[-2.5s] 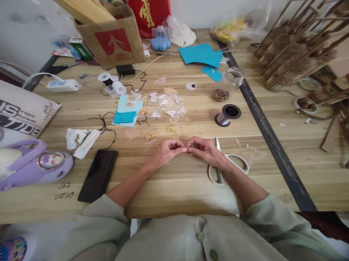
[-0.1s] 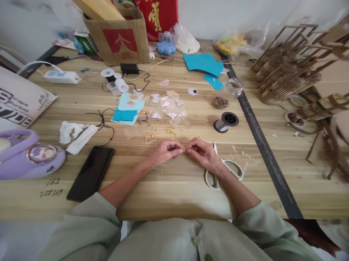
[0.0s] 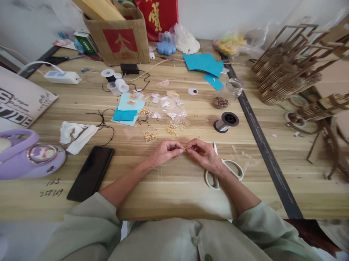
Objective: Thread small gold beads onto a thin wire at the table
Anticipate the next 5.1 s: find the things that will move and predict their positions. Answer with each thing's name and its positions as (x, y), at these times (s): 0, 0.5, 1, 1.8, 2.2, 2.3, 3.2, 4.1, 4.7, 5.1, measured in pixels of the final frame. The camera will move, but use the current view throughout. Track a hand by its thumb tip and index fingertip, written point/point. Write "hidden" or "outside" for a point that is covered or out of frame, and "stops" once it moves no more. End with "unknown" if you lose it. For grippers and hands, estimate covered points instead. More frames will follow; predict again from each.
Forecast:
thin wire strung with gold beads: (185, 149) (185, 149) (184, 150) (183, 150) (186, 150) (186, 150) (181, 151) stops
left hand: (184, 151)/(184, 153) (185, 151)/(183, 152) (185, 151)/(183, 154) (183, 151)/(182, 151) (185, 156)/(187, 153) (185, 156)/(186, 154) (175, 150)/(175, 152) (173, 152)/(172, 154) (172, 153)/(171, 155) (169, 153)/(169, 155)
right hand: (188, 150)/(187, 151) (187, 152)/(185, 150) (187, 153)/(187, 152) (192, 147)/(192, 147) (189, 150)/(187, 150) (189, 151)/(187, 150) (194, 150)/(193, 148) (202, 150)/(203, 152) (207, 148)/(207, 151) (206, 150)/(206, 152)

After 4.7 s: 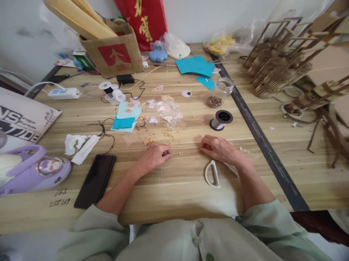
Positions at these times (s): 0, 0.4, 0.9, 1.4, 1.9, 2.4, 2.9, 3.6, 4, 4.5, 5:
right hand: (204, 148)/(204, 150) (203, 149)/(203, 151) (196, 150)/(196, 152) (198, 150)/(198, 151) (197, 150)/(198, 151) (182, 155)/(180, 153) (183, 155)/(180, 153) (183, 154)/(181, 155) stops

